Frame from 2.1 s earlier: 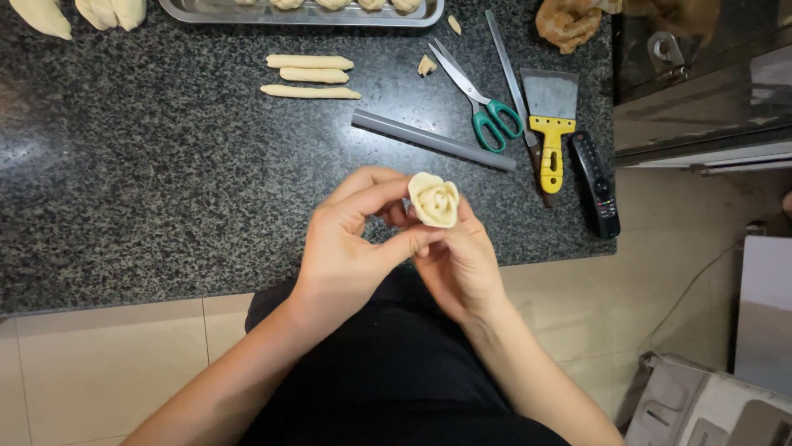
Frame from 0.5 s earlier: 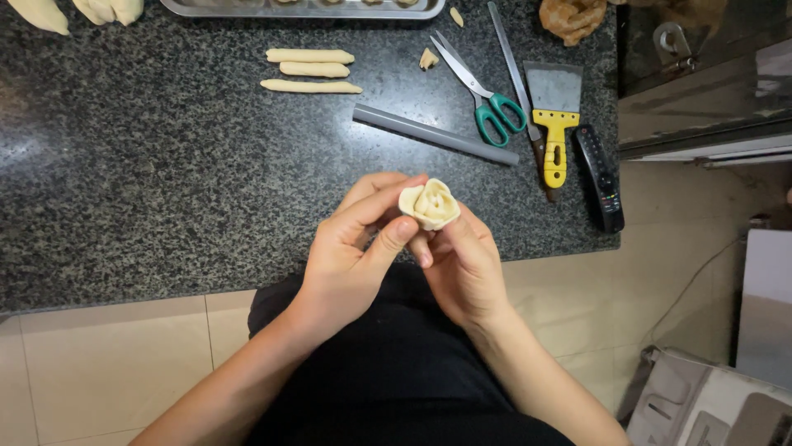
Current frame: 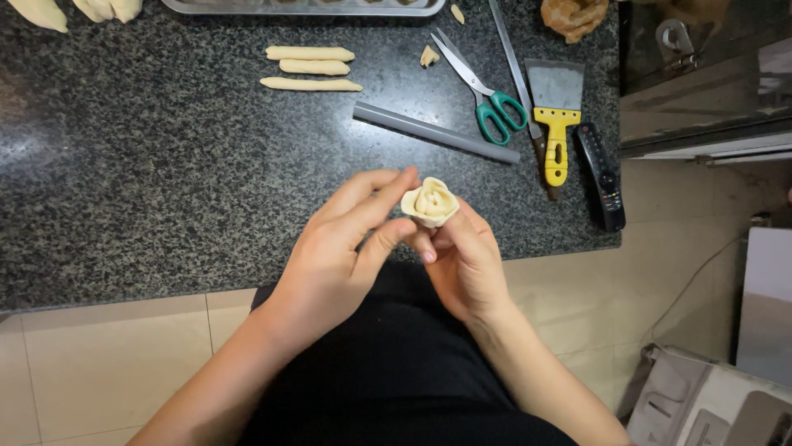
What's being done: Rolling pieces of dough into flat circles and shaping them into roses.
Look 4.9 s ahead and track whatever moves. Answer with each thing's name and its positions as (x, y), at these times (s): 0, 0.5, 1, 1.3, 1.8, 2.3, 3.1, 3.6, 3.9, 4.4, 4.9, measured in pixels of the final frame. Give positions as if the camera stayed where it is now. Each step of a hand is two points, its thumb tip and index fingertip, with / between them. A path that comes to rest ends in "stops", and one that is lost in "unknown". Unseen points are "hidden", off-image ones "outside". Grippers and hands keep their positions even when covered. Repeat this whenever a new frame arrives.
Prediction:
dough rose: (429, 203) (430, 207) (413, 202) (417, 198) (396, 198) (400, 197) (399, 195) (399, 195) (396, 195) (394, 191) (383, 137)
left hand: (414, 228)/(417, 182) (409, 217)/(415, 196) (416, 229)/(415, 177) (426, 241)/(420, 181) (413, 224)/(407, 180) (411, 222)/(406, 179) (413, 222)/(407, 175) (411, 219)/(408, 172) (412, 218)/(408, 172) (411, 213)/(404, 161) (388, 151)/(378, 114)
right hand: (452, 202)/(420, 198) (447, 206)/(419, 205) (454, 212)/(412, 192) (439, 211)/(413, 190) (419, 223)/(413, 183) (425, 219)/(428, 180) (428, 209)/(426, 196) (430, 206)/(428, 192) (423, 201)/(414, 189) (423, 193)/(408, 187) (494, 100)/(498, 86)

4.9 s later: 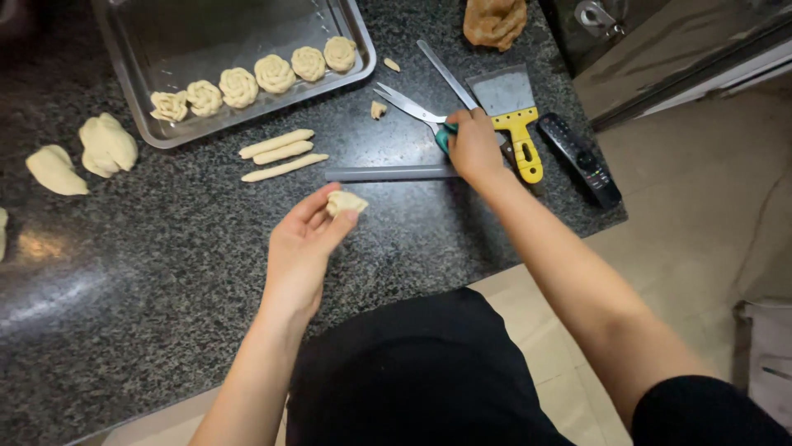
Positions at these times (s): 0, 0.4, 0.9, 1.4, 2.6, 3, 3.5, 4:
dough rose: (345, 203) (345, 168) (349, 134) (355, 134) (362, 165) (370, 196) (379, 208) (370, 207)
green-handled scissors: (434, 120) (437, 118) (398, 202) (387, 202) (434, 106) stops
left hand: (350, 215)/(338, 186) (345, 175)/(341, 154) (351, 140)/(343, 124) (359, 143)/(350, 125) (362, 180)/(360, 151) (369, 214)/(367, 173) (379, 229)/(377, 190) (380, 234)/(370, 189)
right hand: (453, 133)/(452, 120) (461, 134)/(458, 117) (412, 235)/(402, 208) (403, 238)/(395, 207) (428, 124)/(431, 128) (388, 220)/(386, 170) (394, 226)/(389, 195) (395, 210)/(385, 195)

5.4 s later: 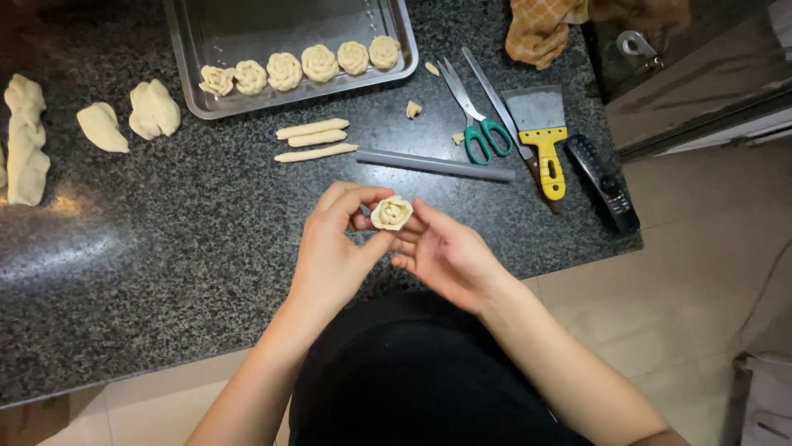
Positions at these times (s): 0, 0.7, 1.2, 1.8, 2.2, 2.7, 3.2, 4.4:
dough rose: (391, 213) (383, 219) (176, 243) outside (73, 8) (121, 12) (121, 9) outside
left hand: (386, 234)/(388, 197) (394, 238)/(389, 204) (302, 224)/(284, 196) (185, 169)/(167, 145) (183, 60)/(176, 31) (196, 78)/(203, 56) (183, 62)/(201, 40) (198, 67)/(205, 46)
right hand: (420, 202)/(381, 211) (420, 206)/(388, 214) (400, 200)/(420, 195) (390, 171)/(425, 173) (375, 167)/(412, 166) stops

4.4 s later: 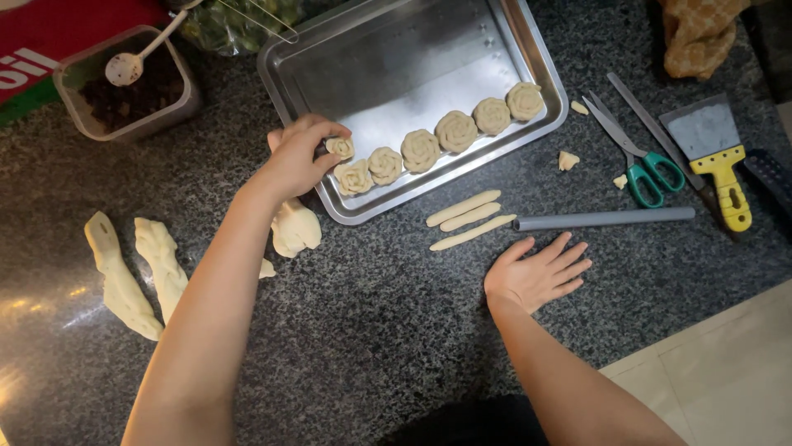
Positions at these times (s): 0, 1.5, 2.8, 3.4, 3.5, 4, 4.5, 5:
dough rose: (339, 147) (355, 163) stops
left hand: (341, 161)/(346, 138) (323, 146)/(324, 139) (301, 319)/(293, 304) (302, 398)/(294, 382) (303, 391)/(296, 373) (328, 363)/(322, 343) (269, 299)/(264, 283) (276, 234)/(259, 209)
right hand: (531, 239)/(572, 234) (529, 240)/(568, 235) (521, 252)/(562, 254) (504, 253)/(551, 251) (516, 250)/(564, 248) (461, 304)/(486, 275) (461, 307)/(482, 278) (456, 308)/(477, 281)

